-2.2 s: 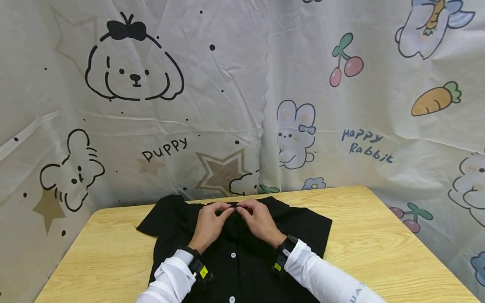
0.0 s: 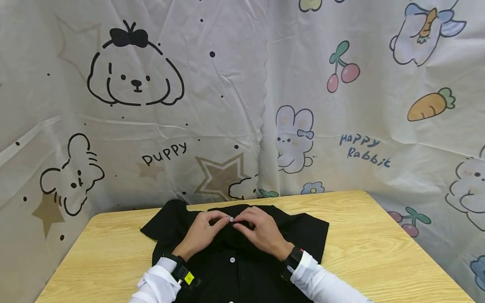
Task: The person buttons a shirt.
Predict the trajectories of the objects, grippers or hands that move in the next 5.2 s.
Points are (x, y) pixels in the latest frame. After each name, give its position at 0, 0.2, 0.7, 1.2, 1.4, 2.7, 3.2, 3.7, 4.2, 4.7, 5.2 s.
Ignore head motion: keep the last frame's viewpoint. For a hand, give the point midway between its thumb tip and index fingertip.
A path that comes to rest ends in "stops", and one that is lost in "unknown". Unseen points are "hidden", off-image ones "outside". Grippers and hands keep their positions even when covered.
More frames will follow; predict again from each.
left hand: (227, 216) (227, 215) (227, 218) (228, 217) (229, 219) (232, 220) (232, 220) (231, 218) (231, 216) (231, 225) (227, 231)
right hand: (229, 222) (229, 221) (229, 224) (233, 223) (234, 223) (237, 219) (236, 220) (236, 219) (235, 219) (235, 222) (239, 223)

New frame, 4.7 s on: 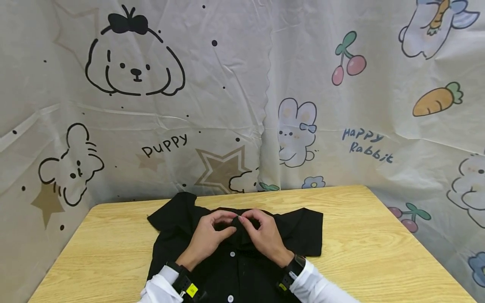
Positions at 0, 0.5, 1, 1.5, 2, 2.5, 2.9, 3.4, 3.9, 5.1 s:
right hand: (235, 216) (240, 217) (230, 226) (230, 223) (232, 223) (232, 221) (232, 222) (233, 217) (234, 217) (233, 227)

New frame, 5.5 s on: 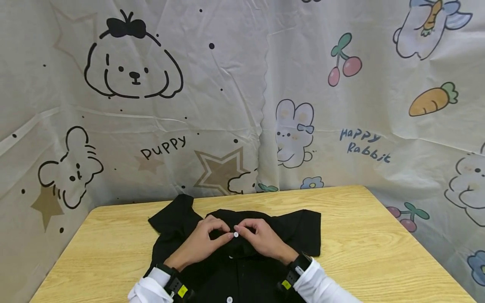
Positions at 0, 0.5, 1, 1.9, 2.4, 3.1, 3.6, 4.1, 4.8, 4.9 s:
left hand: (229, 231) (229, 219) (218, 194) (225, 210) (227, 209) (229, 210) (227, 213) (228, 204) stops
right hand: (231, 228) (235, 225) (244, 193) (229, 213) (240, 211) (243, 213) (240, 215) (239, 204) (233, 201) (235, 201)

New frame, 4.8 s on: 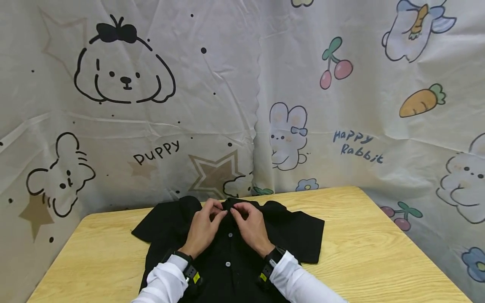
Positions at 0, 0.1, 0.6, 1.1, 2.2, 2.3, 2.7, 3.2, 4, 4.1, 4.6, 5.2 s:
left hand: (220, 207) (220, 208) (219, 208) (220, 208) (222, 220) (222, 220) (221, 221) (221, 219) (220, 218) (220, 218) (220, 222) (220, 216)
right hand: (228, 205) (230, 205) (223, 212) (222, 215) (227, 221) stops

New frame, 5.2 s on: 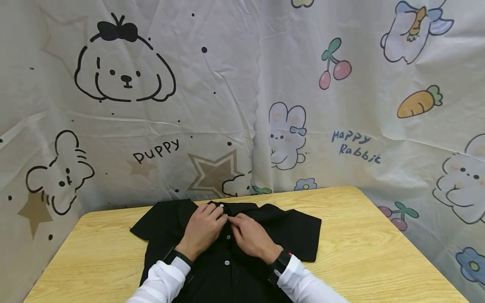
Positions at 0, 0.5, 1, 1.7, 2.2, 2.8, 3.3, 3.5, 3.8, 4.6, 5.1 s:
left hand: (220, 214) (216, 225) (223, 234) (223, 233) (220, 216) (220, 228) (225, 233) (230, 236) (231, 237) (228, 237) (229, 241)
right hand: (224, 219) (236, 216) (235, 234) (233, 238) (242, 229) (241, 228) (238, 225) (233, 226) (231, 231) (230, 236) (229, 238)

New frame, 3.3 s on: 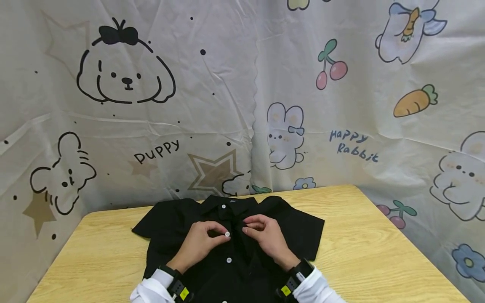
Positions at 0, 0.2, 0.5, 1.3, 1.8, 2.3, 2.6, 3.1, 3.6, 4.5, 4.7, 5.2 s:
left hand: (225, 231) (230, 234) (230, 235) (227, 235) (228, 239) (231, 238) (231, 240) (230, 239) (231, 240) (230, 240) (230, 238) (229, 235)
right hand: (238, 223) (233, 224) (230, 229) (229, 235) (228, 236) (230, 237) stops

